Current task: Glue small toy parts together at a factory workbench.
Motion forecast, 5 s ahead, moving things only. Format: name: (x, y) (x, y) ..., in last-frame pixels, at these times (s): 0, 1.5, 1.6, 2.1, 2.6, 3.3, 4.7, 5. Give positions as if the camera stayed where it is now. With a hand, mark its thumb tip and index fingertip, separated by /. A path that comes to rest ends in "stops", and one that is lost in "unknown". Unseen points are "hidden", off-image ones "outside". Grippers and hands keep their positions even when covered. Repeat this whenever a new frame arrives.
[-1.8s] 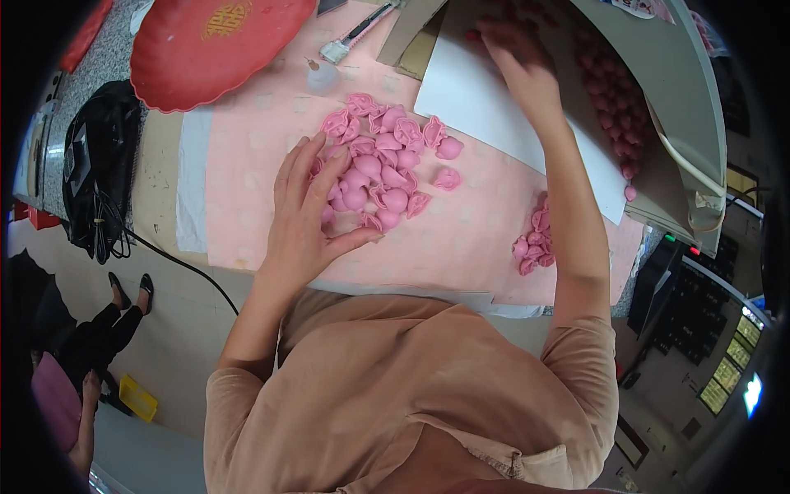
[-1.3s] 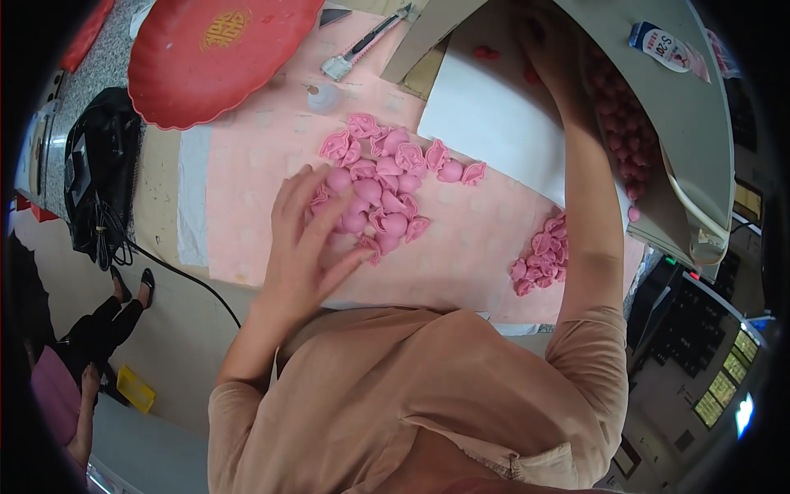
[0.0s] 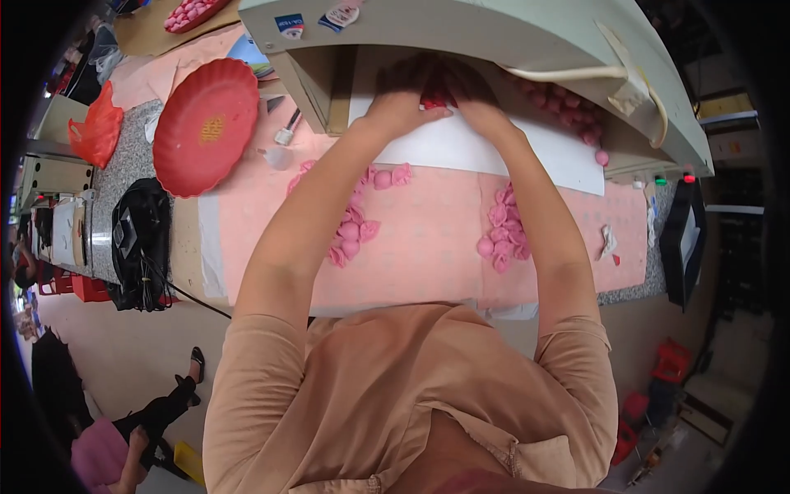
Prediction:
small translucent glue bottle: (279, 157) (279, 157) (279, 157) (282, 165) (448, 228) (454, 219) (447, 96) (437, 158)
pink toy shell half: hidden hidden hidden hidden hidden hidden (408, 196) (378, 188)
pile of pink toy shells: (349, 210) (319, 197) (315, 198) (305, 204) stops
left hand: (447, 116)/(435, 60) (330, 266)/(348, 250) (323, 270)/(338, 253) (332, 267)/(342, 251) outside outside (417, 204)/(425, 192) (388, 196)/(398, 182)
right hand: (448, 82)/(447, 66) (367, 220)/(359, 181) (356, 223)/(345, 184) (280, 175)/(279, 148) (434, 232)/(450, 215) (449, 228)/(461, 212) (424, 101)/(429, 92) (421, 159)/(424, 150)

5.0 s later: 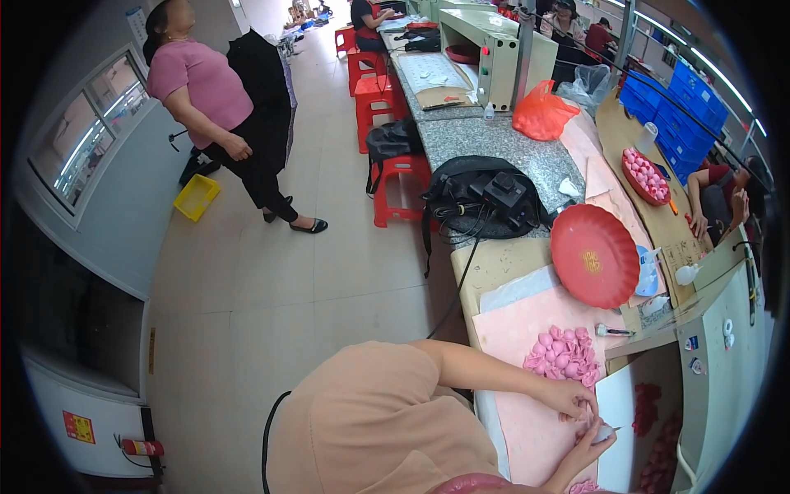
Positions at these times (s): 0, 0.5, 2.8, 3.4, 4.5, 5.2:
small translucent glue bottle: (602, 433) (602, 435) (593, 434) (604, 432) (590, 448) (589, 449)
left hand: (580, 417)/(589, 418) (573, 422)/(590, 413) (575, 413)/(590, 406) (580, 419)/(592, 415) (585, 391)/(589, 401) (586, 396)/(591, 405)
right hand: (601, 424)/(605, 422) (599, 425)/(601, 422) (584, 428)/(595, 424) (601, 435)/(605, 427) (592, 444)/(592, 443) (588, 442)/(591, 443)

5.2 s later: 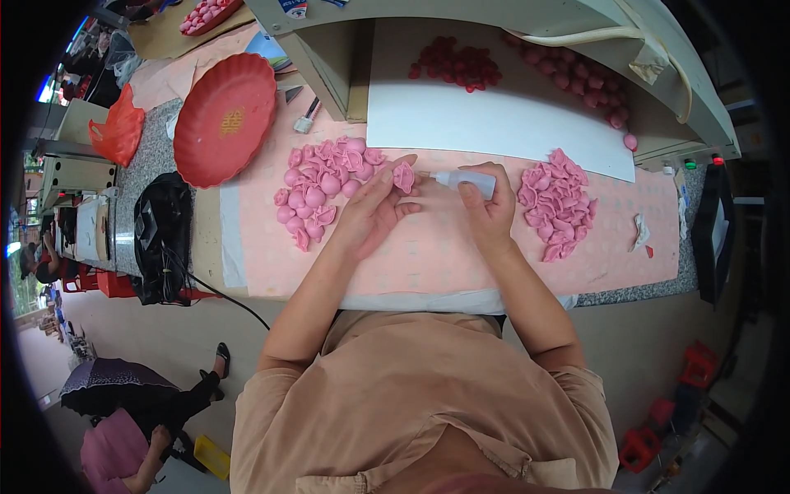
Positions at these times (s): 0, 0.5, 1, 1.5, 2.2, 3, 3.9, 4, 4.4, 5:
small translucent glue bottle: (472, 182) (471, 178) (501, 96) (482, 83) (457, 158) (460, 163) (458, 164) (460, 164) (447, 166) (454, 170)
pink toy shell half: (404, 178) (402, 179) (405, 182) (431, 166) (409, 169) (420, 161) (419, 163) (422, 162) (414, 168) (425, 157)
left hand: (387, 172)/(412, 159) (385, 173)/(411, 163) (392, 181)/(409, 163) (420, 158)/(436, 148) (417, 161)/(426, 162) (419, 163)/(418, 153) (419, 166)/(410, 169) (421, 166)/(412, 169) (414, 167)/(410, 177) (418, 165)/(412, 143)
right hand: (458, 183)/(465, 174) (457, 180)/(467, 169) (485, 97)/(494, 90) (467, 89)/(478, 77) (432, 166)/(428, 150) (436, 166)/(432, 149) (431, 169)/(426, 160) (433, 169)/(429, 161) (427, 173)/(421, 166) (436, 160)/(420, 158)

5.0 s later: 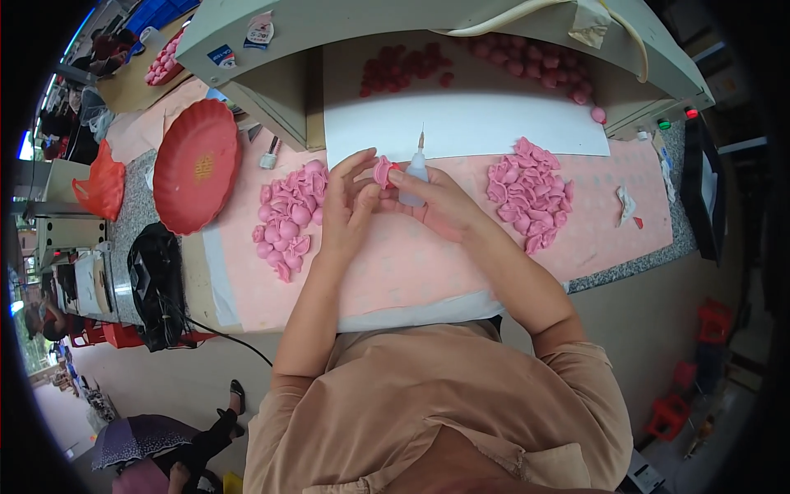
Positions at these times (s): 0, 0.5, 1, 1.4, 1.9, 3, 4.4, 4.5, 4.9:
small translucent glue bottle: (415, 179) (412, 184) (415, 176) (413, 173) (431, 163) (413, 186) stops
pink toy shell half: (383, 172) (384, 172) (385, 172) (345, 163) (373, 207) (377, 214) stops
red toy feet piece: (390, 180) (391, 180) (397, 172) (356, 172) (364, 217) stops
left hand: (376, 181)/(368, 161) (378, 184)/(370, 190) (378, 178)/(372, 182) (338, 178)/(346, 152) (341, 208)/(370, 193) (348, 209)/(380, 197) stops
right hand: (394, 173)/(381, 174) (387, 190)/(382, 185) (392, 177)/(380, 173) (393, 177)/(386, 166) (420, 176)/(424, 160) (398, 195)/(413, 184) stops

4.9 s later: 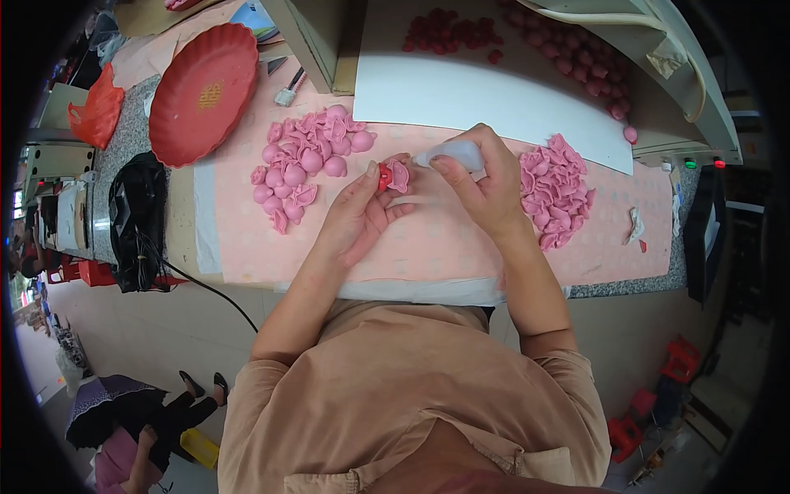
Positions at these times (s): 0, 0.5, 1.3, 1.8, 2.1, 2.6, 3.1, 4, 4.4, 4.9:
small translucent glue bottle: (453, 156) (454, 155) (455, 155) (457, 156) (457, 154) (456, 156) (452, 158) (444, 162) (545, 139) (546, 208)
pink toy shell half: (399, 175) (397, 168) (394, 160) (390, 157) (388, 156) (384, 154) (384, 153) (386, 155) (389, 160) (396, 170)
left hand: (370, 164)/(405, 159) (371, 167)/(399, 153) (376, 174)/(382, 141) unknown

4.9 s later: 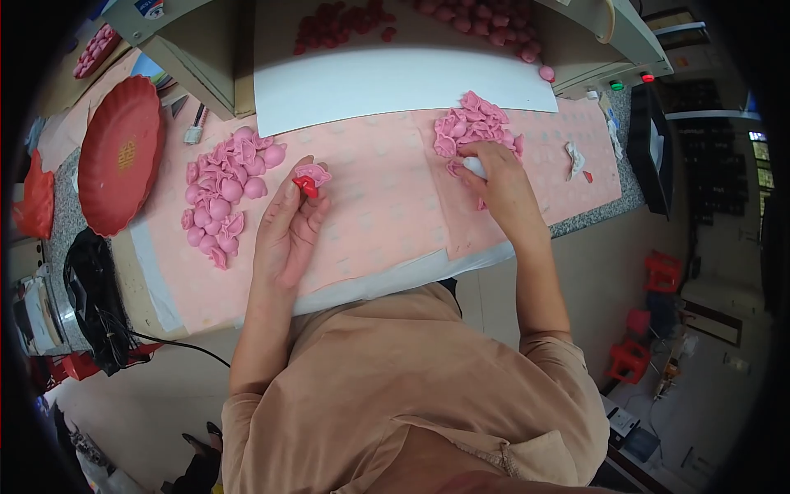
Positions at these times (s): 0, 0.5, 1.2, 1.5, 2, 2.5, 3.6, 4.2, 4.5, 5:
small translucent glue bottle: (474, 167) (430, 201) (381, 184) (380, 188) (375, 192) (354, 151) (353, 151) (342, 156) stops
red toy feet piece: (305, 185) (306, 182) (322, 190) (326, 194) (315, 194) (308, 180) (294, 149) stops
rounded pink toy shell half: (454, 167) (394, 177) (338, 182) (336, 184) (334, 187) (303, 153) (310, 145) (300, 154) stops
left hand: (287, 187)/(308, 161) (290, 183)/(307, 157) (306, 188)/(327, 167) (313, 191)/(330, 167) (327, 201)/(323, 172) (281, 172)/(284, 139) (302, 162)/(283, 133) (300, 163)/(281, 136) (305, 168)/(289, 142) (301, 168)/(288, 143)
right hand: (469, 169)/(472, 151) (415, 200)/(402, 175) (344, 202)/(335, 170) (345, 201)/(334, 170) (338, 204)/(335, 172) (322, 155)/(313, 134) (308, 161)/(303, 131) (315, 154)/(301, 132) (313, 162)/(303, 135) (313, 161)/(302, 136)

